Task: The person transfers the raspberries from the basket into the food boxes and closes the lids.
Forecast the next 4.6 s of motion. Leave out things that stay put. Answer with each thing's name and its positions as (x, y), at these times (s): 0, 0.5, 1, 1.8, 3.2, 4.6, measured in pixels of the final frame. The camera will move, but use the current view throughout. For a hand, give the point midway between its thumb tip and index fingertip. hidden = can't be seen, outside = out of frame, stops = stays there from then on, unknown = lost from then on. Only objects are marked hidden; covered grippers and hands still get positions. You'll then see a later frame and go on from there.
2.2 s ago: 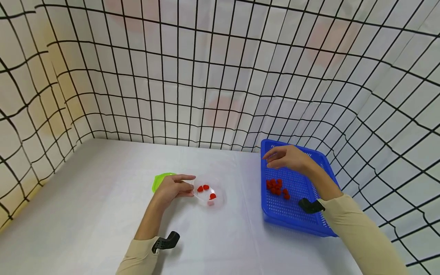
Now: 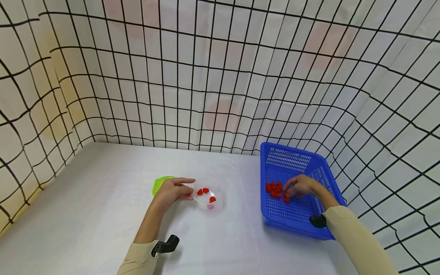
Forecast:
red raspberry: (285, 194) (285, 194) (285, 187) (273, 168) (215, 175) (211, 182)
right hand: (289, 194) (289, 193) (289, 187) (276, 168) (218, 175) (214, 182)

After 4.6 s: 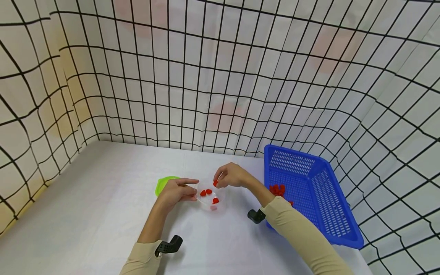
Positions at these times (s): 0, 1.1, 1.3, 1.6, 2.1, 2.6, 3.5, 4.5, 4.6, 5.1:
red raspberry: (215, 183) (216, 195) stops
red raspberry: (291, 203) (291, 203) (291, 203) (291, 203) (291, 203) (291, 203) (291, 203) (289, 199) (288, 197) (282, 184)
right hand: (218, 183) (226, 175) (236, 169) (254, 166) (277, 176) (291, 186) (293, 199) (292, 199) (292, 197) (286, 184)

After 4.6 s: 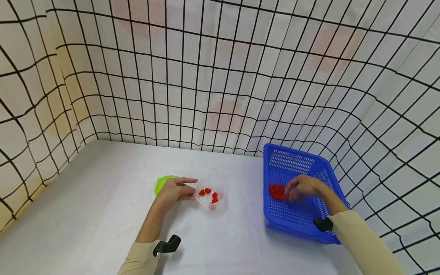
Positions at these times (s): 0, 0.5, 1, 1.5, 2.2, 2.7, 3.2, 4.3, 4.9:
red raspberry: (287, 196) (281, 183) (268, 169) (245, 166) (216, 179) (213, 181) (212, 182) (213, 191) (213, 191)
right hand: (291, 196) (285, 183) (271, 171) (249, 168) (220, 180) (215, 182) (215, 183) (218, 180) (234, 168)

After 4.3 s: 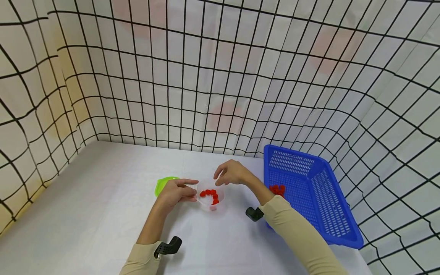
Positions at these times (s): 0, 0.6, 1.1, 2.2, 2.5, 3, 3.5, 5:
red raspberry: (282, 187) (282, 187) (282, 187) (282, 187) (282, 187) (282, 187) (282, 187) (281, 178)
right hand: (218, 181) (234, 169) (259, 164) (286, 176) (286, 180) (287, 184) (287, 186) (284, 179)

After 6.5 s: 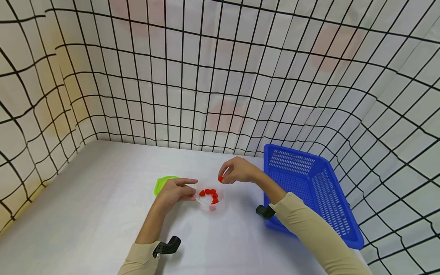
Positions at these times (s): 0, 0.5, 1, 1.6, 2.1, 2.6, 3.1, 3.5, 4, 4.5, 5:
red raspberry: (221, 179) (209, 192) (209, 196) (207, 199) stops
right hand: (223, 180) (213, 192) (211, 196) (211, 199) (211, 199) (213, 192) (229, 175) (251, 167) (275, 173) (286, 179) (287, 184)

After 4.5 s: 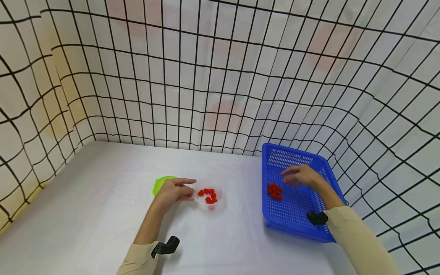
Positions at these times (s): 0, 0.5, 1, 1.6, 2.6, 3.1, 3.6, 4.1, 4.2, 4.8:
red raspberry: (279, 190) (279, 190) (279, 190) (278, 189) (281, 181) (272, 165) (247, 165) (221, 175) (218, 178) (208, 187)
right hand: (284, 178) (285, 183) (283, 186) (282, 189) (284, 181) (274, 167) (250, 167) (224, 177) (221, 179) (212, 187)

